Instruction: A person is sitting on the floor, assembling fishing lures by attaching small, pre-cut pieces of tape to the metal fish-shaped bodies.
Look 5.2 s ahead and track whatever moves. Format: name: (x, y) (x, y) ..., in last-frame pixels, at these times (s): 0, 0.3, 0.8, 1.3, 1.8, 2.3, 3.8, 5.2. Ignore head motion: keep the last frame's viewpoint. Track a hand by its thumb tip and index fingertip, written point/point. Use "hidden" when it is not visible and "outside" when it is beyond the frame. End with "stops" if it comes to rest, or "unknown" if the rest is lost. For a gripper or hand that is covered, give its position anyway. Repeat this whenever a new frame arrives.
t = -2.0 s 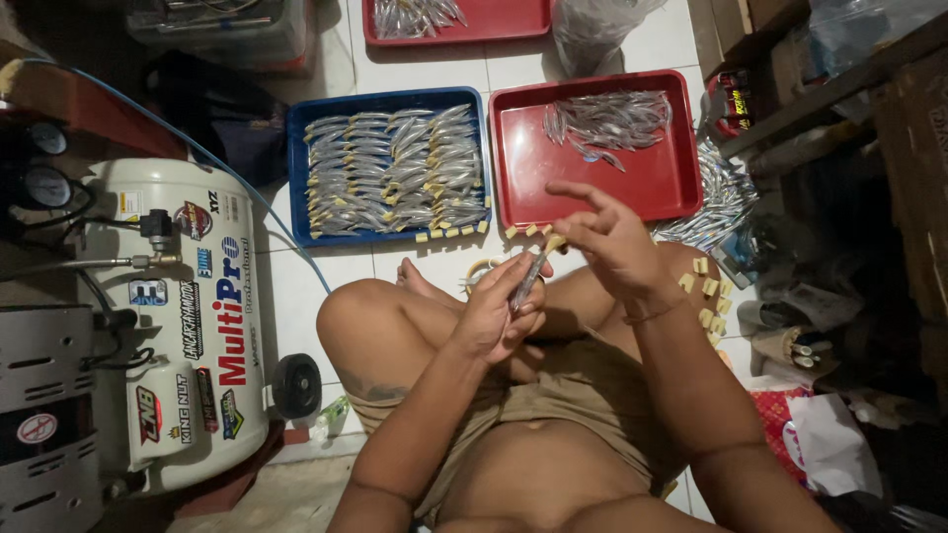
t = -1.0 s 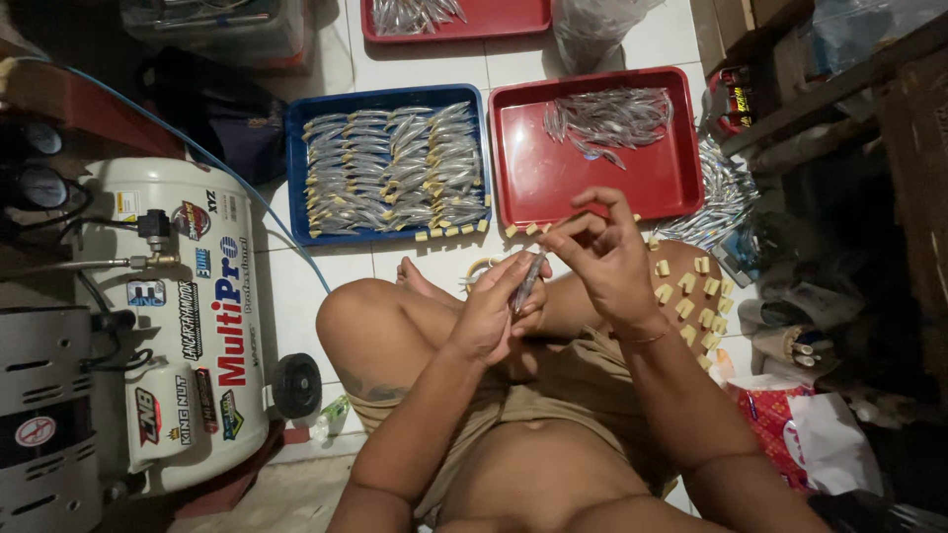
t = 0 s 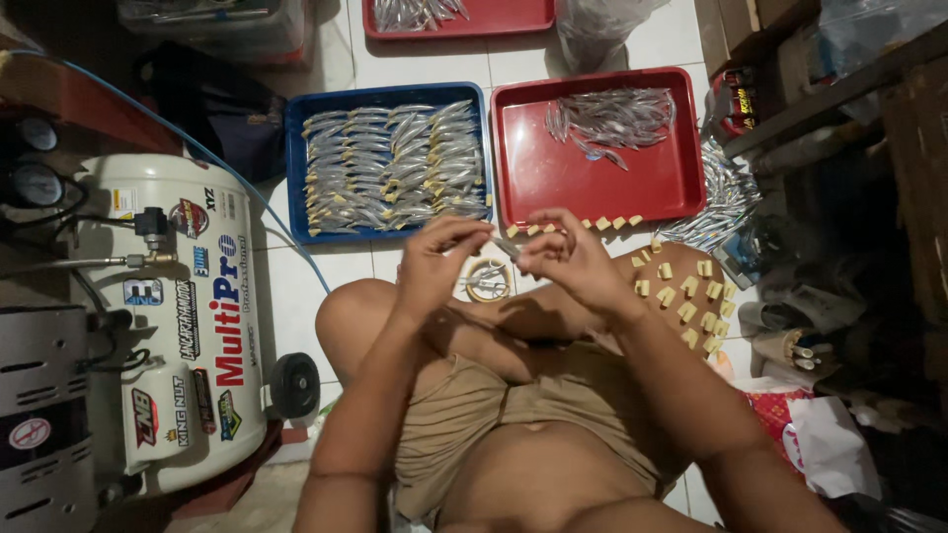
silver fish lure with taped lip: (504, 246) (347, 190) (317, 207) (342, 198) hidden hidden hidden hidden
silver fish lure body: (604, 151) (604, 151) (591, 151) (568, 113) (589, 286) (584, 293) (531, 269) (567, 301)
small yellow tape piece: hidden hidden hidden hidden hidden hidden (655, 244) (604, 250)
left hand: (491, 238)/(492, 228) (346, 178)/(344, 172) (304, 204)/(306, 201) (331, 181)/(322, 174) (568, 277)/(570, 256) (562, 280)/(562, 258) (530, 263)/(531, 251) (553, 269)/(564, 266)
right hand: (520, 269)/(531, 215) (584, 153)/(599, 139) (600, 167)/(610, 163) (578, 145)/(576, 117) (574, 282)/(604, 252) (565, 283)/(589, 250) (652, 243)/(672, 213) (600, 255)/(604, 217)

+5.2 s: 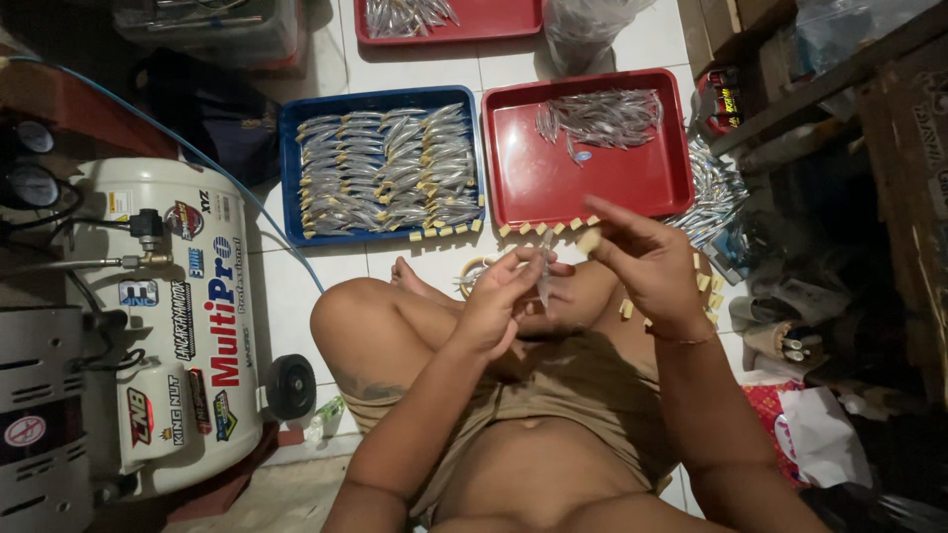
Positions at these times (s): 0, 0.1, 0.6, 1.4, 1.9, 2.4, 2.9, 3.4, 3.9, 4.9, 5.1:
silver fish lure body: (544, 277) (547, 283) (545, 295) (543, 295) (531, 285) (522, 261) stops
small yellow tape piece: (588, 240) (575, 242) (554, 252) (549, 254) (542, 249) (537, 233) (537, 234) (538, 233) (545, 243) stops
left hand: (540, 260)/(550, 258) (543, 264)/(557, 265) (540, 273)/(560, 278) (542, 275)/(549, 275) (530, 261)/(537, 258) (526, 258)/(527, 243) (535, 259)/(530, 248) (539, 272)/(532, 255) (542, 275)/(539, 265) (538, 266)/(532, 251) (541, 265)/(531, 252)
right hand: (584, 245)/(588, 208) (571, 242)/(570, 225) (548, 247)/(548, 238) (543, 254)/(554, 228) (563, 254)/(593, 183) (554, 250)/(543, 254) (552, 242)/(555, 239) (543, 238)/(560, 221) (551, 245)/(575, 214) (548, 249)/(577, 202) (549, 246)/(577, 206)

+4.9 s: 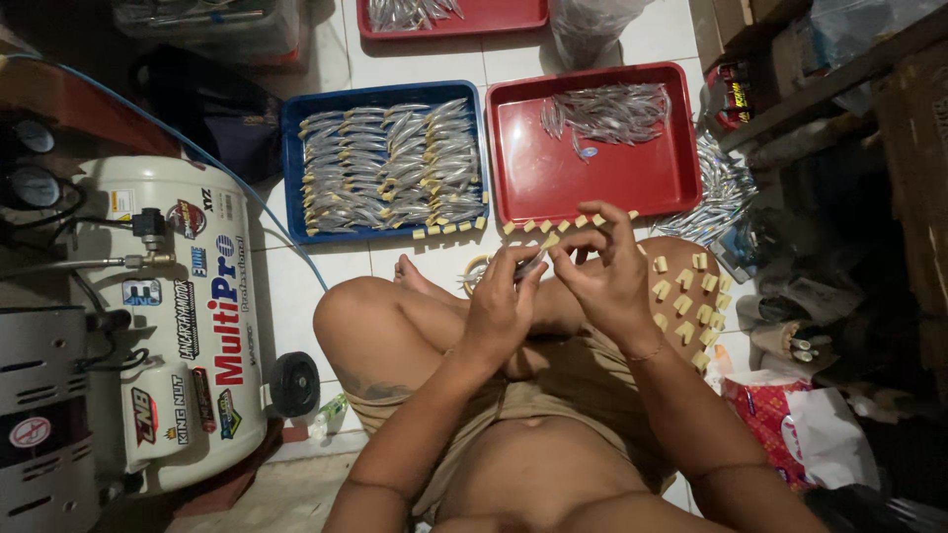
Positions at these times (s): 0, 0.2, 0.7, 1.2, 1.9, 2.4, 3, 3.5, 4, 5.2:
silver fish lure body: (527, 266) (528, 267) (529, 264) (533, 266) (534, 272) (533, 293) (531, 288) (535, 275) (523, 262) (317, 194)
small yellow tape piece: (550, 241) (550, 241) (551, 238) (552, 242) (557, 239) (553, 259) (556, 252) (539, 235) (513, 235) hidden
left hand: (543, 268)/(536, 252) (546, 267)/(535, 254) (544, 266)/(535, 252) (550, 269)/(540, 252) (550, 265)/(544, 252) (535, 268)/(542, 276) (533, 265)/(555, 269) (526, 256)/(537, 255) (512, 239)/(520, 237) (304, 180)/(301, 175)
right hand: (553, 250)/(582, 204) (553, 248)/(583, 208) (551, 246)/(591, 220) (551, 241)/(586, 210) (548, 250)/(580, 204) (551, 256)/(584, 209) (559, 245)/(572, 188) (560, 239)/(577, 207) (532, 279)/(548, 235) (568, 155)/(578, 138)

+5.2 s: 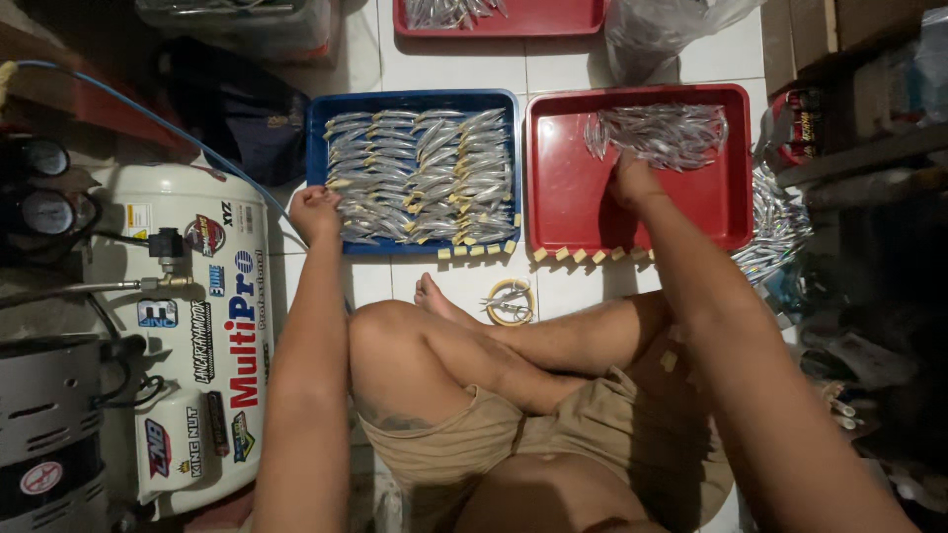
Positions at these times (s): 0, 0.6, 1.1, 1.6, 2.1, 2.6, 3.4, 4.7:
silver fish lure body: (335, 207) (367, 202) hidden hidden hidden hidden hidden hidden
silver fish lure body: (616, 167) (643, 200) (592, 313) (617, 381) (620, 422) (610, 391) (550, 335) (571, 335)
left hand: (322, 192)/(320, 188) (373, 188)/(376, 195) (570, 297)/(589, 279) (607, 368)/(626, 372) (619, 416)/(642, 415) (598, 398)/(615, 387) (552, 334)/(566, 314) (567, 335)/(579, 315)
right hand: (607, 182)/(619, 164) (651, 212)/(637, 201) (600, 325)/(594, 306) (627, 394)/(648, 377) (626, 448)/(694, 455) (641, 395)/(657, 382) (729, 300)/(755, 268) (633, 350)/(637, 344)

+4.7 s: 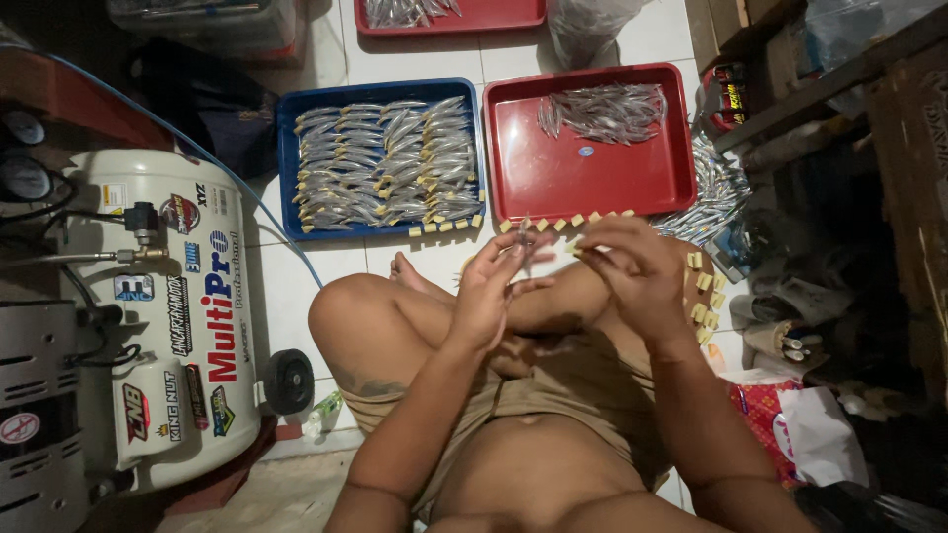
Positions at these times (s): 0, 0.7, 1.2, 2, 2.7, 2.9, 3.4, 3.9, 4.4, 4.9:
silver fish lure body: (526, 252) (537, 285) (538, 287) (523, 257) (524, 257) (524, 259) (523, 268) (522, 264) stops
small yellow tape piece: (573, 249) (549, 250) (550, 251) (536, 229) (535, 229) (540, 230) (541, 233) stops
left hand: (521, 250)/(532, 235) (532, 266)/(556, 273) (535, 266)/(557, 276) (527, 255)/(530, 242) (529, 256)/(532, 243) (531, 257)/(532, 244) (549, 267)/(539, 254) (537, 267)/(536, 255) (544, 275)/(540, 258) (538, 257)/(532, 246)
right hand: (577, 251)/(579, 240) (544, 245)/(546, 229) (543, 246)/(547, 233) (561, 248)/(582, 205) (554, 240)/(549, 238) (556, 238)/(552, 239) (552, 237)/(554, 230) (550, 250)/(581, 199) (560, 221)/(586, 185) (540, 246)/(582, 203)

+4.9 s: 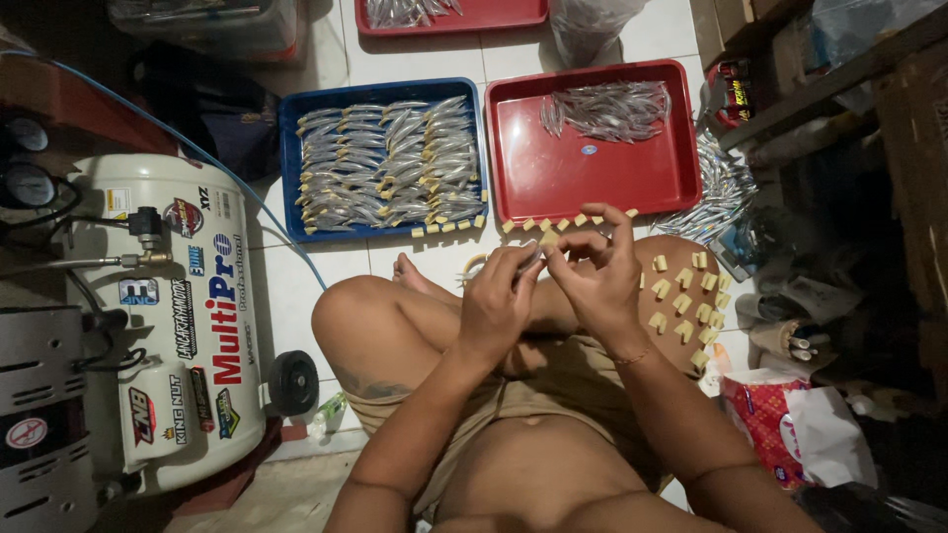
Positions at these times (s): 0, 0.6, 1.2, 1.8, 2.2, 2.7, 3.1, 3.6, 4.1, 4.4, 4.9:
silver fish lure body: (529, 264) (527, 265) (530, 270) (536, 272) (538, 281) (530, 291) (530, 292) (531, 274) (516, 280) (514, 267) (329, 156)
small yellow tape piece: (550, 238) (552, 239) (553, 237) (551, 247) (558, 243) (557, 249) (554, 255) (538, 235) (507, 261) (499, 248) hidden
left hand: (541, 260)/(535, 249) (539, 264)/(536, 251) (540, 266)/(541, 255) (547, 274)/(548, 266) (535, 265)/(543, 267) (528, 267)/(548, 278) (529, 269)/(551, 277) (526, 254)/(544, 254) (511, 252)/(517, 252) (508, 249)/(509, 243) (321, 159)/(317, 154)
right hand: (543, 249)/(585, 205) (554, 245)/(593, 220) (563, 246)/(591, 205) (553, 234)/(572, 212) (553, 251)/(586, 194) (576, 219)/(567, 184) (559, 247)/(573, 187) (570, 239)/(589, 206) (522, 304)/(531, 259) (521, 292)/(533, 240) (569, 136)/(574, 114)

